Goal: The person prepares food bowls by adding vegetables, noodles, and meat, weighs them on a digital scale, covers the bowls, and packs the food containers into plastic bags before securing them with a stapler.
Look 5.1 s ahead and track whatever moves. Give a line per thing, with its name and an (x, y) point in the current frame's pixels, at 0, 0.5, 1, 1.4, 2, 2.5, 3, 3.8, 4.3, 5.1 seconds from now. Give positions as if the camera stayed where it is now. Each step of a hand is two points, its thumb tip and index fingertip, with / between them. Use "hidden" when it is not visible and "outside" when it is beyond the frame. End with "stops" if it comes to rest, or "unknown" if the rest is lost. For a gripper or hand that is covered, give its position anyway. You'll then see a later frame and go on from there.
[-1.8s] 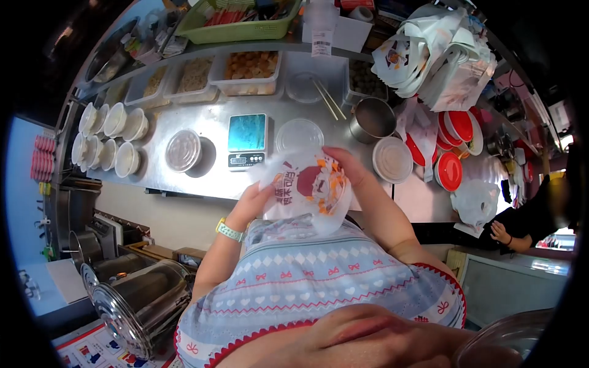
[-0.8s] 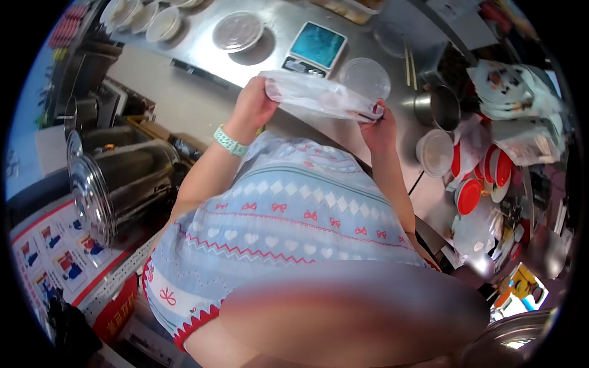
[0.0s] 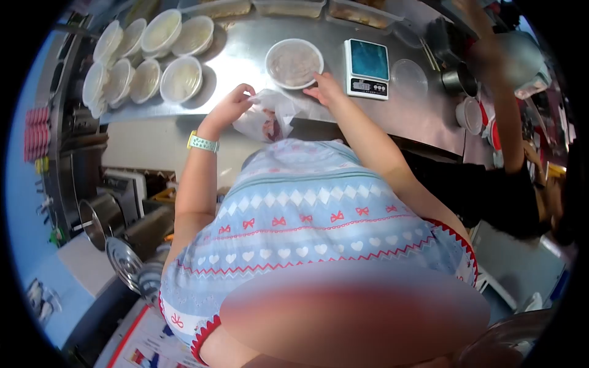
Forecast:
printed white plastic bag: (267, 117) (290, 74) (282, 73) (284, 68) (270, 72) (254, 68) (254, 68) (290, 64) (289, 59) (357, 71)
lidded white food bowl: (294, 63) (307, 45) (306, 44) (306, 44) (306, 44) (306, 41) (296, 69) (298, 69) (294, 64) (346, 74)
left hand: (251, 104)/(253, 97) (281, 69)/(285, 64) (252, 79)/(256, 71) (253, 82)/(260, 76) (273, 86)/(279, 81) (279, 42)/(279, 45) (264, 67)/(267, 67) (269, 49)/(272, 55) (265, 40)/(271, 41) (301, 198)/(279, 197)
right hand: (315, 72)/(315, 74) (318, 60)/(326, 51) (319, 80)/(314, 73) (320, 78)/(319, 74) (304, 83)/(305, 70) (330, 42)/(330, 43) (328, 72)/(328, 74) (333, 52)/(331, 51) (336, 45)/(339, 34) (366, 122)/(357, 111)

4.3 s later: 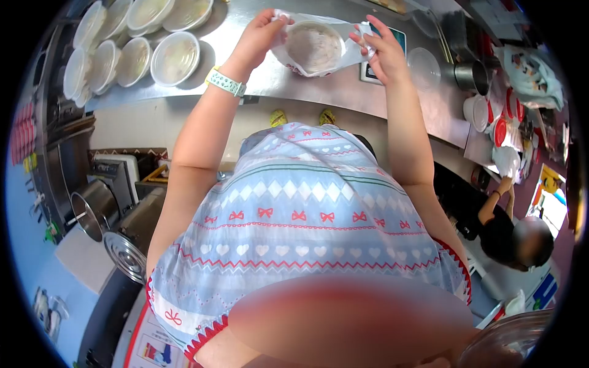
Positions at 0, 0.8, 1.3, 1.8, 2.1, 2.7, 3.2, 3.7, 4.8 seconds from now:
printed white plastic bag: (318, 48) (296, 41) stops
lidded white food bowl: (313, 47) (290, 44) stops
flat white packet: hidden hidden hidden hidden hidden hidden hidden (337, 43) (302, 40)
left hand: (284, 18)/(290, 19) (324, 206)/(301, 204) (388, 322)/(384, 324) (392, 321)/(387, 322) (383, 302)/(381, 299) (438, 174)/(442, 158) (477, 78)/(477, 57) (343, 73)/(323, 30) (348, 134)/(347, 115)
right hand: (367, 34)/(368, 21) (391, 124)/(386, 115) (352, 295)/(344, 298) (337, 343)/(335, 354) (369, 303)/(362, 309) unknown

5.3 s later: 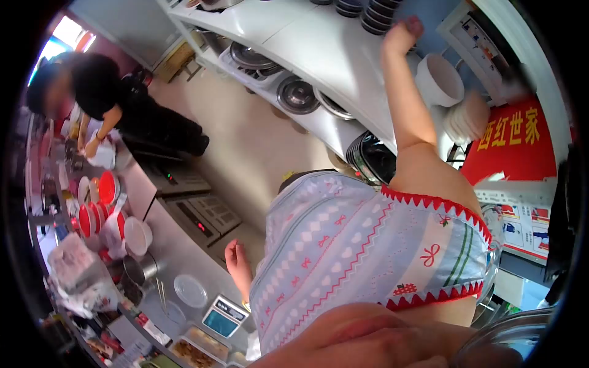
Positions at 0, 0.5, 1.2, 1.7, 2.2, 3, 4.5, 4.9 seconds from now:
small cup of dark sauce: hidden (359, 13) (258, 96) (189, 185) (265, 365) outside (268, 366) (268, 366)
left hand: (236, 247)/(236, 242) (227, 201)/(226, 194) (239, 240)/(236, 233) (209, 265)/(200, 255) outside outside outside outside
right hand: (404, 20)/(409, 16) (344, 20)/(332, 12) outside (211, 176)/(207, 181) outside (166, 361)/(168, 366) outside outside

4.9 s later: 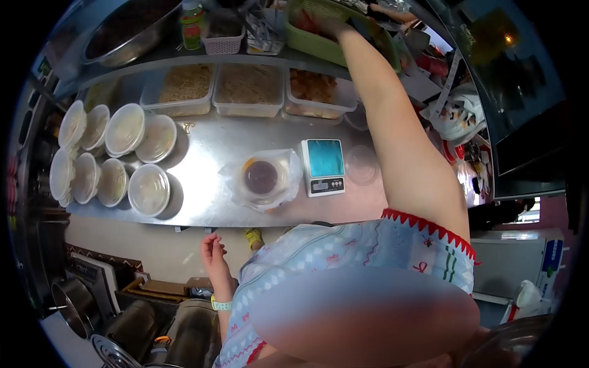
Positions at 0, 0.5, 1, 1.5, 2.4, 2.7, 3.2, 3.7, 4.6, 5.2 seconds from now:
chopsticks in red wrapper: hidden hidden hidden (389, 111) (276, 214) (276, 209) (270, 201) (291, 208) stops
left hand: (216, 242)/(217, 235) (219, 229)/(220, 223) (220, 229)/(219, 223) (257, 225)/(259, 212) (259, 221)/(261, 216) (252, 222)/(254, 216) (254, 216)/(249, 211) (260, 202)/(241, 185) (257, 193)/(247, 186) (240, 180)/(235, 179)
right hand: (317, 34)/(317, 32) (364, 42)/(366, 40) (388, 59)/(386, 59) (367, 127)/(361, 123) (290, 198)/(289, 194) (295, 196)/(295, 195) (296, 191)/(295, 190) (289, 203)/(288, 202) (505, 119)/(509, 105) (373, 149)/(369, 136)

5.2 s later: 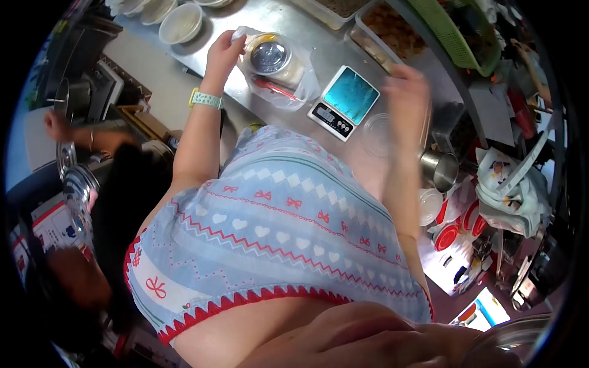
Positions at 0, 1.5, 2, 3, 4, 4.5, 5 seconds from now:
printed white plastic bag: (279, 72) (288, 52) (274, 51) (278, 45) (264, 64) (261, 69) (259, 65)
lidded white food bowl: (277, 67) (277, 67) (278, 55) (274, 49) (260, 67) stops
flat white packet: (292, 70) hidden (294, 52) (293, 48) hidden hidden hidden
small cup of dark sauce: (269, 57) (269, 57) (269, 47) (268, 41) (260, 61) stops
chopsticks in red wrapper: (275, 88) hidden (264, 63) hidden hidden hidden hidden
left hand: (245, 37)/(245, 37) (289, 74)/(290, 65) (256, 41)/(252, 21) (253, 20)/(261, 15) (262, 45)/(273, 43) (262, 44)/(271, 36) (259, 53)/(262, 50)
right hand: (392, 83)/(398, 71) (330, 54)/(338, 46) (312, 50)/(321, 36) (321, 37)/(321, 33) (268, 53)/(270, 35) (265, 51)/(264, 43) (270, 48)/(274, 42)

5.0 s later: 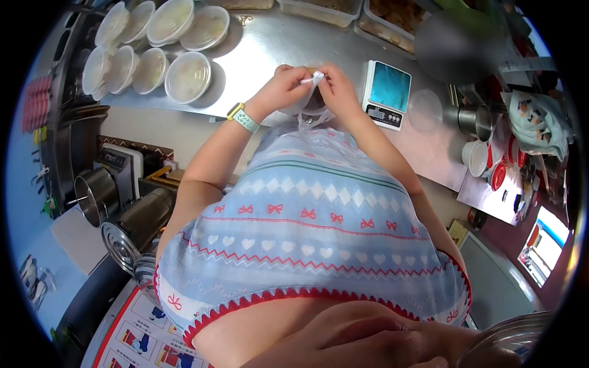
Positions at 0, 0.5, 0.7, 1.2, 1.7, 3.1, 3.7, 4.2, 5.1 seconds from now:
printed white plastic bag: (311, 101) (314, 98) (324, 89) (328, 91) (328, 89) (324, 97) (324, 96) (332, 93) (324, 102)
left hand: (307, 90)/(308, 85) (305, 84)/(299, 86) (314, 86)/(304, 89) (325, 87)/(314, 87) (320, 88)/(315, 87) (323, 80)/(316, 73) (315, 75)/(306, 71) (316, 93)/(310, 55) (318, 95)/(325, 75)
right hand: (317, 81)/(318, 73) (323, 94)/(320, 93) (320, 93)/(320, 89) (325, 88)/(326, 88) (324, 88)/(325, 89) (334, 87)/(331, 92) (344, 87)/(340, 93) (329, 97)/(319, 92) (324, 97)/(327, 100)

